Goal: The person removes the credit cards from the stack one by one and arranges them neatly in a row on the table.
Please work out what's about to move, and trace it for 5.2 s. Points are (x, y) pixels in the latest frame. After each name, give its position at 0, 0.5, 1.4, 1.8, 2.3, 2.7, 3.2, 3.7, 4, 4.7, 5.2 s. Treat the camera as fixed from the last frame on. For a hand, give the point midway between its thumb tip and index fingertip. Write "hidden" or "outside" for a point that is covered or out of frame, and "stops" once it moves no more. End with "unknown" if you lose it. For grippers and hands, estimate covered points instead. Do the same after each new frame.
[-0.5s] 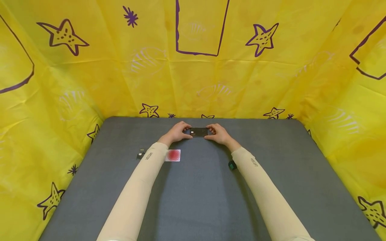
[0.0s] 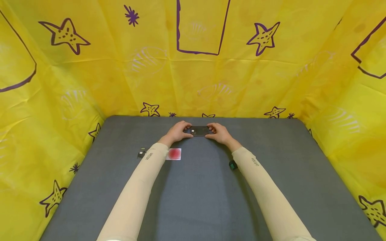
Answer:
black credit card: (200, 131) (200, 131) (200, 132) (200, 135) (199, 141) (197, 146) (195, 150) (193, 152) stops
left hand: (190, 131) (190, 131) (191, 133) (190, 136) (189, 142) (186, 147) (185, 152) (183, 154) stops
right hand: (204, 131) (205, 131) (206, 133) (205, 136) (204, 143) (202, 148) (200, 151) (198, 154) stops

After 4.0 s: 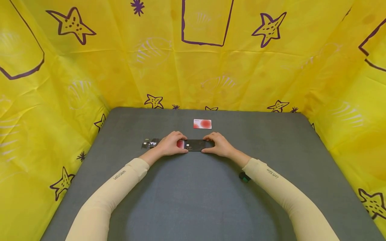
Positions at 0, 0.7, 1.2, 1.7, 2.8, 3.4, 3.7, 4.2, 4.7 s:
left hand: (185, 146) (184, 147) (184, 147) (184, 146) (185, 145) (189, 140) (191, 136) (193, 130) (194, 126)
right hand: (200, 147) (200, 147) (200, 147) (200, 147) (202, 145) (203, 140) (205, 137) (208, 131) (209, 127)

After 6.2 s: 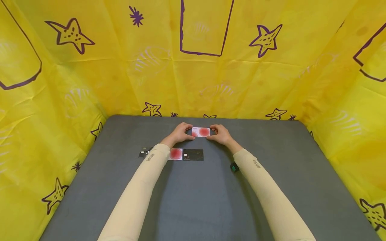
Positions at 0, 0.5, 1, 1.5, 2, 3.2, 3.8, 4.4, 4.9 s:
red and white credit card: (201, 132) (201, 132) (200, 133) (200, 132) (200, 132) (202, 132) (204, 135) (208, 141) (213, 147)
left hand: (191, 133) (192, 133) (192, 133) (192, 133) (192, 133) (193, 133) (195, 136) (199, 142) (203, 148)
right hand: (206, 133) (206, 133) (206, 134) (206, 134) (206, 133) (207, 133) (209, 137) (214, 142) (218, 148)

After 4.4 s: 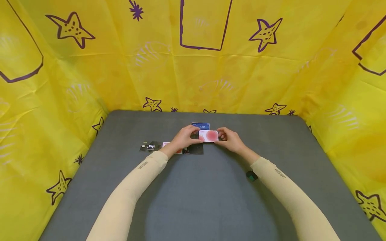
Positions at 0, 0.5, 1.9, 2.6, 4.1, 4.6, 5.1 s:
red and white credit card: (208, 136) (212, 141) (214, 148) stops
left hand: (199, 137) (203, 142) (205, 149) (205, 149) (204, 148) (201, 145) (197, 140)
right hand: (214, 137) (218, 142) (220, 150) (220, 151) (219, 149) (216, 145) (212, 139)

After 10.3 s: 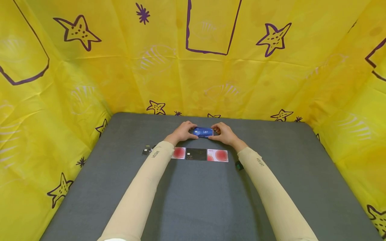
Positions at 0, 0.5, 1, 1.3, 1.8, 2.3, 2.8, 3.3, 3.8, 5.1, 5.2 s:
blue VIP credit card: (204, 133) (204, 133) (204, 131) (206, 132) (209, 134) (211, 137) (215, 142) (218, 146) (223, 149) (238, 155) (239, 156)
left hand: (196, 132) (195, 133) (196, 132) (197, 132) (200, 135) (203, 138) (206, 142) (208, 147) (214, 151) (230, 157) (231, 157)
right hand: (208, 134) (209, 134) (209, 134) (211, 134) (215, 137) (218, 140) (222, 144) (225, 149) (230, 152) (245, 158) (246, 158)

